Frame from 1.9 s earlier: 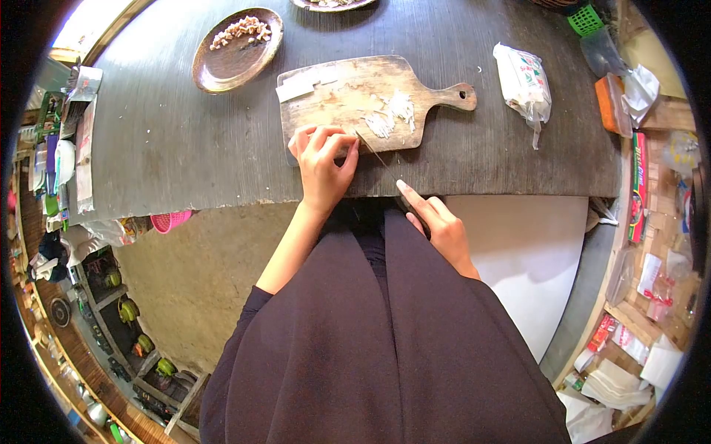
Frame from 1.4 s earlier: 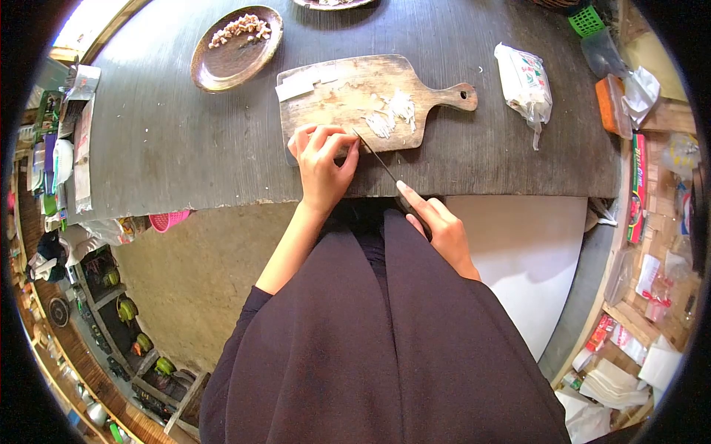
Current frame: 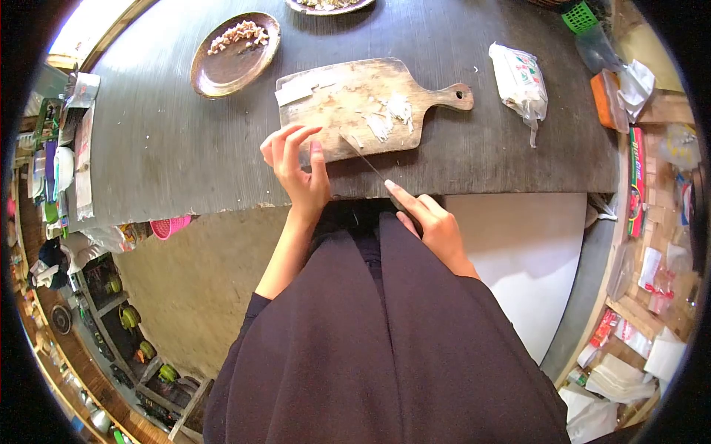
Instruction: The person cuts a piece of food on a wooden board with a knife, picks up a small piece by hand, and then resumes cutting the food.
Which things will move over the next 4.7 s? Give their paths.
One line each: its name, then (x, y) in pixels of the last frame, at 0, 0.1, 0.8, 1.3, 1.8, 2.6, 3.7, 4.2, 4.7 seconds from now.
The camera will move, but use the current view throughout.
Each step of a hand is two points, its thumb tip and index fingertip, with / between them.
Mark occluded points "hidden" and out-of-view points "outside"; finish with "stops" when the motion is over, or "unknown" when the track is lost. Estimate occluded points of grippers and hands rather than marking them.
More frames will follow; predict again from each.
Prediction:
kitchen knife with dark handle: (380, 175) (389, 169) (383, 142) (368, 107) (417, 90) stops
flat white food slice: (294, 91) (294, 91) (294, 91) (287, 91) (324, 108) (420, 135) (423, 145) stops
left hand: (314, 141)/(315, 130) (307, 137)/(307, 125) (318, 118)/(313, 110) (285, 103)/(274, 89) (321, 112)/(321, 105) (409, 142)/(406, 134) (401, 159)/(405, 148) (398, 155)/(403, 144) (402, 156)/(399, 145)
right hand: (398, 215)/(391, 181) (407, 208)/(400, 174) (398, 184)/(395, 147) (390, 146)/(390, 109) (431, 130)/(435, 93) (429, 143)/(443, 140) (415, 164)/(421, 154) (415, 159)/(422, 148) (407, 164)/(433, 134)

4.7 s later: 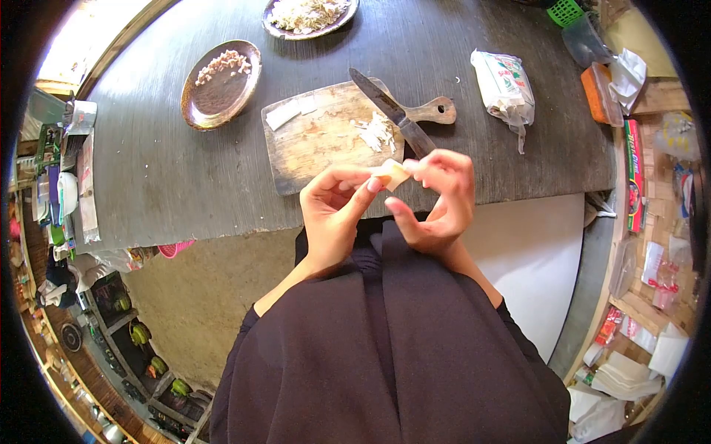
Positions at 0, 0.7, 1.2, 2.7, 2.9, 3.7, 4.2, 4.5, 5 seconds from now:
kitchen knife with dark handle: (398, 115) (398, 115) (398, 115) (398, 115) (398, 115) (398, 115) (398, 116) (403, 115) (372, 177)
flat white food slice: (392, 173) (375, 180) (372, 184) (361, 187) (358, 185) (345, 162) (333, 156) stops
left hand: (374, 187)/(372, 175) (383, 189)/(380, 170) (367, 193)/(365, 183) (352, 192)/(349, 181) (354, 195)/(349, 179) (341, 161)/(336, 157) (332, 162)/(323, 156) (334, 165)/(328, 158) (333, 162)/(330, 153)
right hand: (380, 194)/(401, 165) (383, 190)/(388, 176) (378, 191)/(384, 182) unknown

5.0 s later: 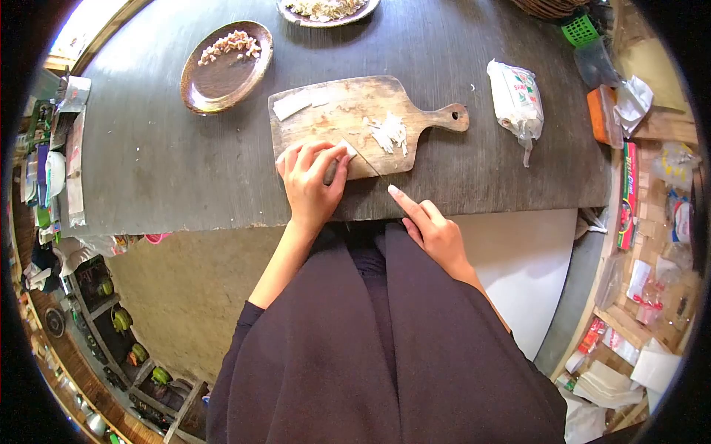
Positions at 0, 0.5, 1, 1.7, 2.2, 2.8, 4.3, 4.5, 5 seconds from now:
kitchen knife with dark handle: (383, 180) (380, 180) (381, 179) (379, 178) (403, 183) (398, 194) (397, 190) (399, 185) (395, 191)
flat white food slice: (347, 151) (344, 151) (345, 151) (345, 151) (358, 159) stops
left hand: (343, 160)/(342, 150) (341, 161)/(340, 148) (341, 161)/(341, 150) (343, 161)/(341, 151) (355, 170)/(353, 163) (359, 170)/(359, 160) stops
right hand: (406, 220)/(394, 189) (401, 221)/(389, 190) (402, 219)/(387, 190) (403, 217)/(388, 186) (420, 222)/(410, 190) (418, 230)/(406, 201) (419, 229)/(407, 200) (415, 226)/(405, 195) (415, 230)/(404, 201)

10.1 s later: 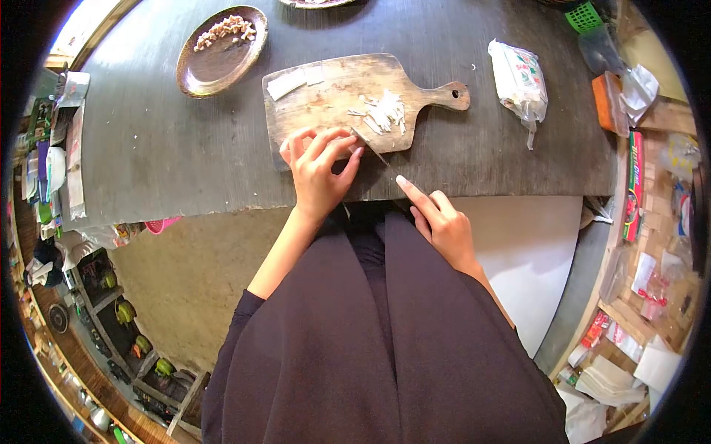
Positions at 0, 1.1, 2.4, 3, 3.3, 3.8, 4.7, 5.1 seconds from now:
right hand: (415, 211)/(401, 182) (399, 205)/(387, 173) (405, 214)/(395, 184) (402, 209)/(390, 179) (411, 210)/(400, 181) stops

